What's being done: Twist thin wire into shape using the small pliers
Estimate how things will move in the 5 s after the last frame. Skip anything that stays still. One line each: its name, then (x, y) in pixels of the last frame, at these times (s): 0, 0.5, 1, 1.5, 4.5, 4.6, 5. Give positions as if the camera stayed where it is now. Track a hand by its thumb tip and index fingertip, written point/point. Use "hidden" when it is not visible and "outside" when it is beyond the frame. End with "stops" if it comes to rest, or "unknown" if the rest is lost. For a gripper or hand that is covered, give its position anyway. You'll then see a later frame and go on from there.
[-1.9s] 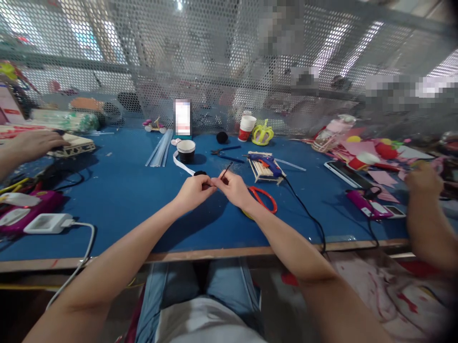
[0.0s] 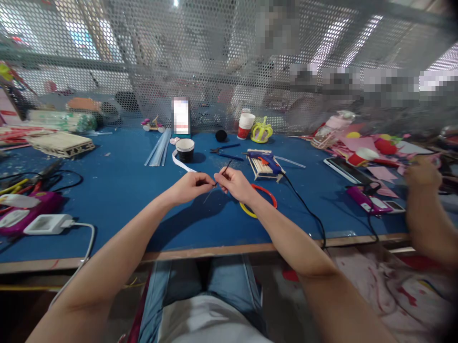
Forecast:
thin black-wrapped wire: (221, 176) (221, 174) (221, 176) (219, 177) (217, 172) (216, 168) (219, 175)

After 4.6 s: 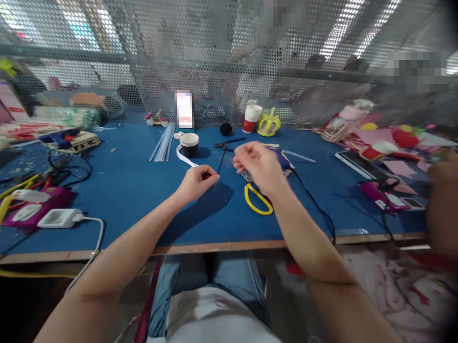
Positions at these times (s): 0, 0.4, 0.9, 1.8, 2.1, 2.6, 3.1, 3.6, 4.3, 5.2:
thin black-wrapped wire: (221, 163) (225, 170) stops

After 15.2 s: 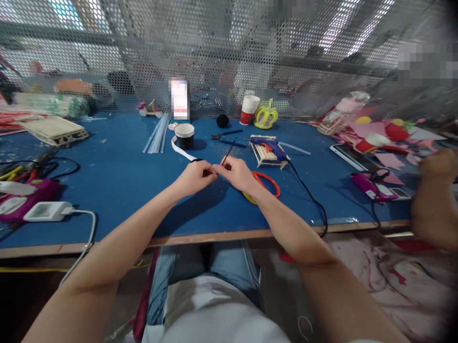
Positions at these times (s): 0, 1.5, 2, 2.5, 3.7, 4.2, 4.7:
left hand: (215, 176)/(213, 178) (221, 184)/(217, 187) (222, 187)/(217, 188) (217, 176)/(213, 179) (213, 176)/(212, 178) (219, 177)/(213, 180) (218, 176)/(211, 179)
right hand: (212, 167)/(221, 172) (237, 149)/(234, 151) (234, 150)/(230, 152) (215, 167)/(220, 169) stops

